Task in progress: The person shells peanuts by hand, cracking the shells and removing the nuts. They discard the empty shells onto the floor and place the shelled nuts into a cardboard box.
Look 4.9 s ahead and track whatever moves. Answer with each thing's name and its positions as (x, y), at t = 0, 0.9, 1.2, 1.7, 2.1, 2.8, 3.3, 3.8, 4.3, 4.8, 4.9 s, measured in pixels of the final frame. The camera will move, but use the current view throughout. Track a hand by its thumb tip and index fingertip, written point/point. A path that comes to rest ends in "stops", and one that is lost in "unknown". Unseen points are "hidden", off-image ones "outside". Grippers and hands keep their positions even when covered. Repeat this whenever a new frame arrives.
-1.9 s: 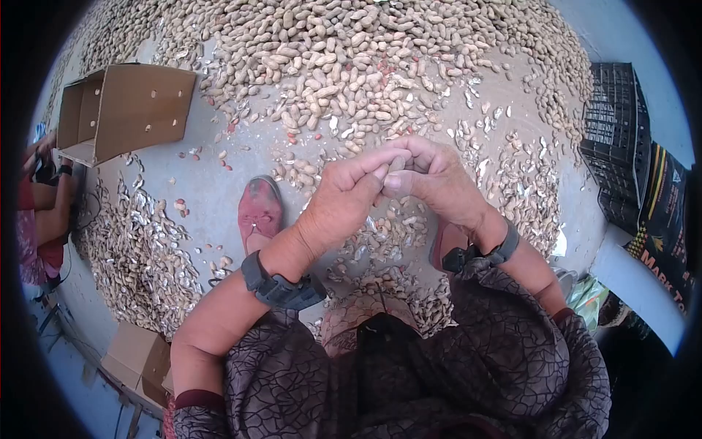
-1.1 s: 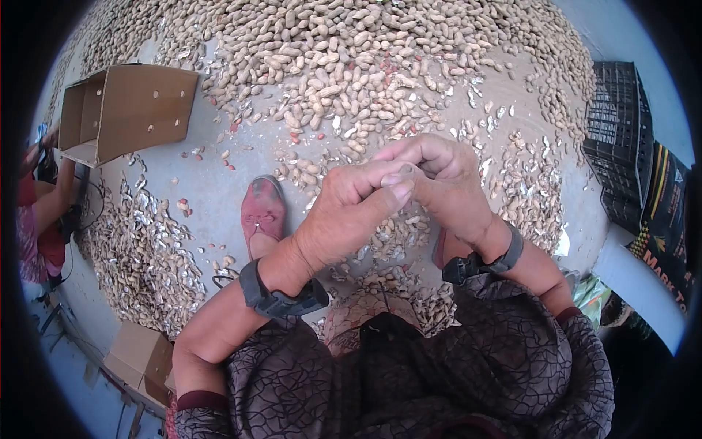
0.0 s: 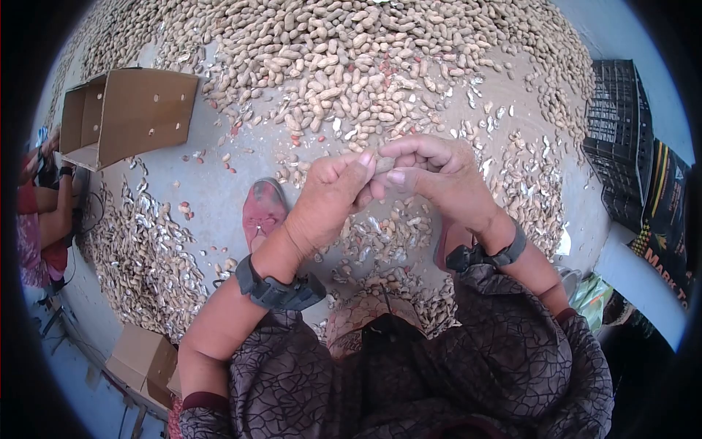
peanut in shell: (383, 165) (383, 166) (386, 167) (396, 172) (393, 174) (378, 169) (379, 186) hidden hidden hidden hidden
left hand: (368, 156)/(387, 182) (380, 168)/(396, 152) (378, 166)/(395, 155) (387, 170)/(398, 162) (379, 161)/(384, 159) (370, 165)/(385, 173) (374, 188)/(390, 189) (374, 187)/(383, 191) (369, 198)/(381, 194) stops
right hand: (394, 177)/(390, 166) (399, 169)/(391, 172) (398, 166)/(389, 171) (401, 170)/(391, 175) (397, 176)/(387, 176) (393, 185)/(394, 179) (390, 196)/(374, 173) (378, 207)/(368, 183) (380, 212)/(371, 187) (380, 216)/(370, 199) (379, 216)/(370, 196)

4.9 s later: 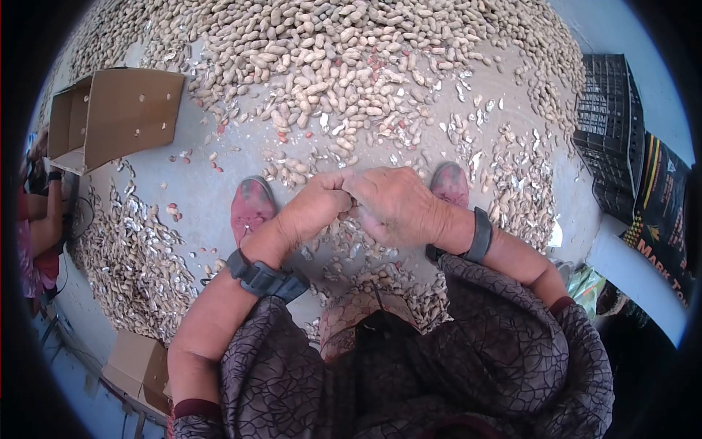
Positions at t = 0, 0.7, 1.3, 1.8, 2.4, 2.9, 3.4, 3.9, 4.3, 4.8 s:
peanut in shell: hidden (423, 133) (376, 162) (394, 157) (454, 122) hidden hidden hidden hidden hidden
left hand: (357, 199)/(372, 192) (339, 173)/(350, 184) (368, 161)/(379, 156) (386, 166)/(399, 159) (450, 128)/(479, 103) unknown
right hand: (369, 212)/(359, 191) (415, 140)/(425, 141) (385, 162)/(383, 155) (398, 152)/(375, 133) (484, 111)/(413, 74) unknown

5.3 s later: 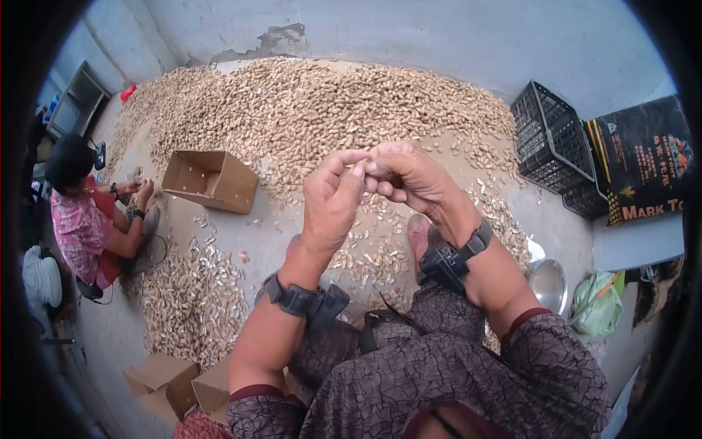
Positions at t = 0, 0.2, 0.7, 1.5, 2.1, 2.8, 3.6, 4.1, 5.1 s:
peanut in shell: (365, 166) (366, 167) (361, 172) (354, 172) (362, 177) (372, 176) (373, 190) (368, 192) (327, 177)
handful of red peanut kernels: hidden hidden hidden hidden (345, 198) hidden hidden (342, 221) (317, 198)
left hand: (360, 164)/(370, 155) (358, 171)/(368, 165) (350, 172)/(354, 170) (349, 158)/(357, 177) (353, 173)/(365, 177) (366, 172)/(375, 172) (371, 198)/(380, 197) (365, 200)/(376, 199) (329, 185)/(344, 172)
right hand: (372, 164)/(372, 174) (373, 167)/(366, 176) (369, 185)/(354, 182) (361, 172)/(363, 171) (372, 178)/(368, 176) (380, 164)/(380, 168) (383, 190)/(378, 191) (379, 193)/(375, 191) (342, 177)/(329, 171)

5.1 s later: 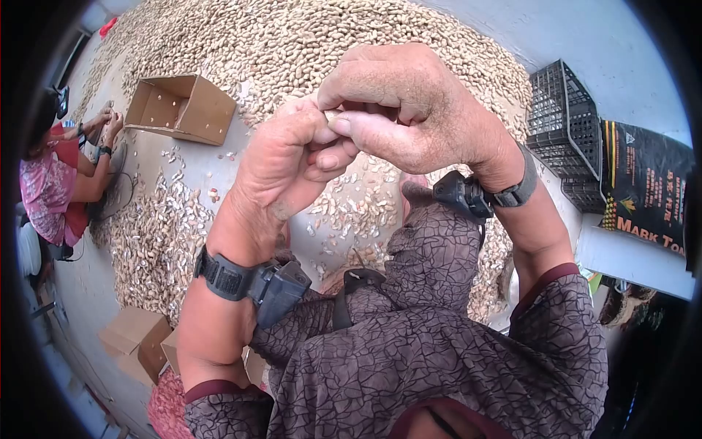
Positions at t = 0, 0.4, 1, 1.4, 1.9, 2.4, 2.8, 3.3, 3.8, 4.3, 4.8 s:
handful of red peanut kernels: (308, 144) (297, 130) (301, 119) (312, 124) (298, 125) (153, 108) hidden hidden hidden hidden hidden
plump peanut in shell: hidden hidden hidden hidden hidden (383, 138) (395, 116) (426, 73) (410, 89) (379, 88) (374, 118)
small peanut in shell: hidden hidden hidden hidden hidden hidden hidden (434, 54) (435, 75) (451, 132) (426, 166)
left hand: (332, 131)/(358, 113) (304, 99)/(326, 103) (301, 90)/(316, 107) (316, 99)/(329, 118) (296, 99)/(314, 104) (139, 100)/(154, 94) (225, 53)/(234, 55) (428, 75)/(417, 72) (394, 78)/(407, 69) (377, 68)/(398, 58) (391, 133)/(397, 93)
right hand: (355, 121)/(336, 108) (371, 115)/(373, 111) (370, 129)/(357, 119) (373, 149)/(367, 135) (389, 131)/(385, 128) (388, 129)/(383, 127) (404, 103)/(396, 101) (448, 58)/(435, 48) (452, 83)/(442, 65) (446, 74)/(440, 86) (405, 111)/(364, 95)

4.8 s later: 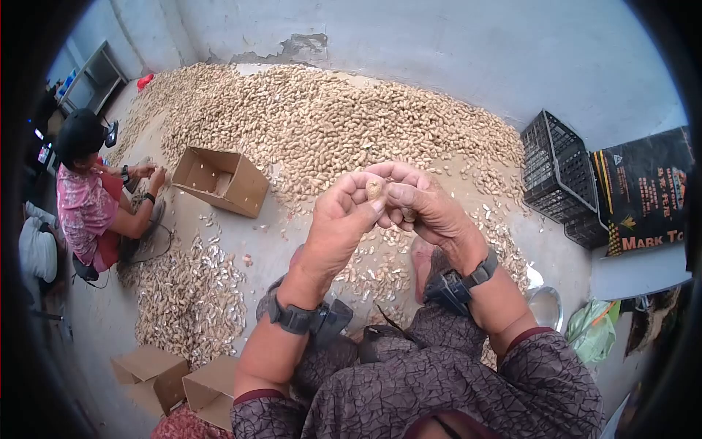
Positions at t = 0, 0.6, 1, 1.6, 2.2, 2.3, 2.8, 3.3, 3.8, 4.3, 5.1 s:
plump peanut in shell: (375, 190) (387, 197) (383, 204) (375, 199) (352, 173) (362, 177) (360, 171) (358, 182) (350, 176) (372, 180) hidden
small peanut in shell: (407, 215) (403, 228) (401, 235) hidden hidden hidden hidden hidden hidden hidden (411, 218)
left hand: (384, 197)/(388, 174) (399, 214)/(409, 196) (386, 212)/(398, 199) (382, 223)/(398, 201) (344, 176)/(360, 169) (356, 176)/(371, 168) (353, 168)/(367, 175) (350, 167)/(364, 179) (348, 167)/(368, 165) (357, 170)/(380, 177) (404, 211)/(412, 203)
right hand: (389, 183)/(369, 177) (381, 203)/(366, 197) (370, 197)/(357, 206) (371, 212)/(364, 216) (374, 180)/(371, 186) (367, 177)/(365, 189) (363, 169)/(368, 182) (366, 181)/(368, 184) (386, 175)/(384, 183) (376, 182)/(373, 183) (401, 162)/(387, 195)

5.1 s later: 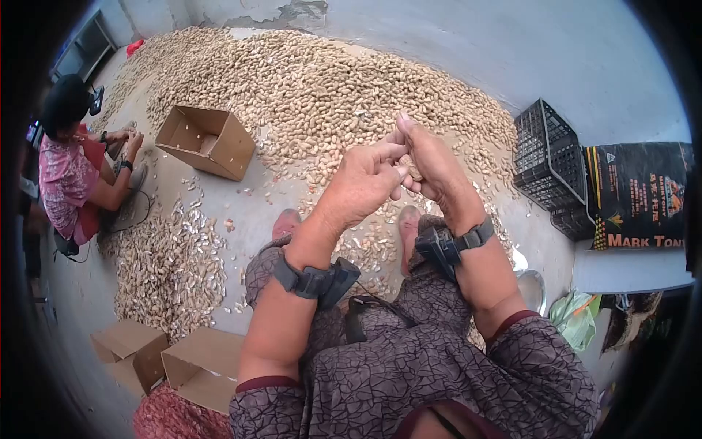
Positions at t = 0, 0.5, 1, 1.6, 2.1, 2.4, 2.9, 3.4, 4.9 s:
small peanut in shell: (412, 173) (381, 137) (386, 130) (380, 131) (396, 145) (395, 147) (384, 151) (380, 151) (379, 154)
left hand: (408, 162)/(415, 157) (374, 135)/(374, 138) (374, 138)/(380, 139) (376, 135)/(378, 137) (396, 146)/(395, 145) (378, 139)/(385, 142) (368, 137)/(390, 143) (374, 154)/(392, 146) (373, 155)/(383, 147)
right hand: (406, 115)/(388, 148) (391, 125)/(390, 146) (386, 132)/(389, 140) (392, 126)/(389, 135) (405, 125)/(402, 146) (405, 129)/(400, 144) (393, 139)/(389, 151) (391, 148)/(389, 155) (391, 153)/(391, 151)

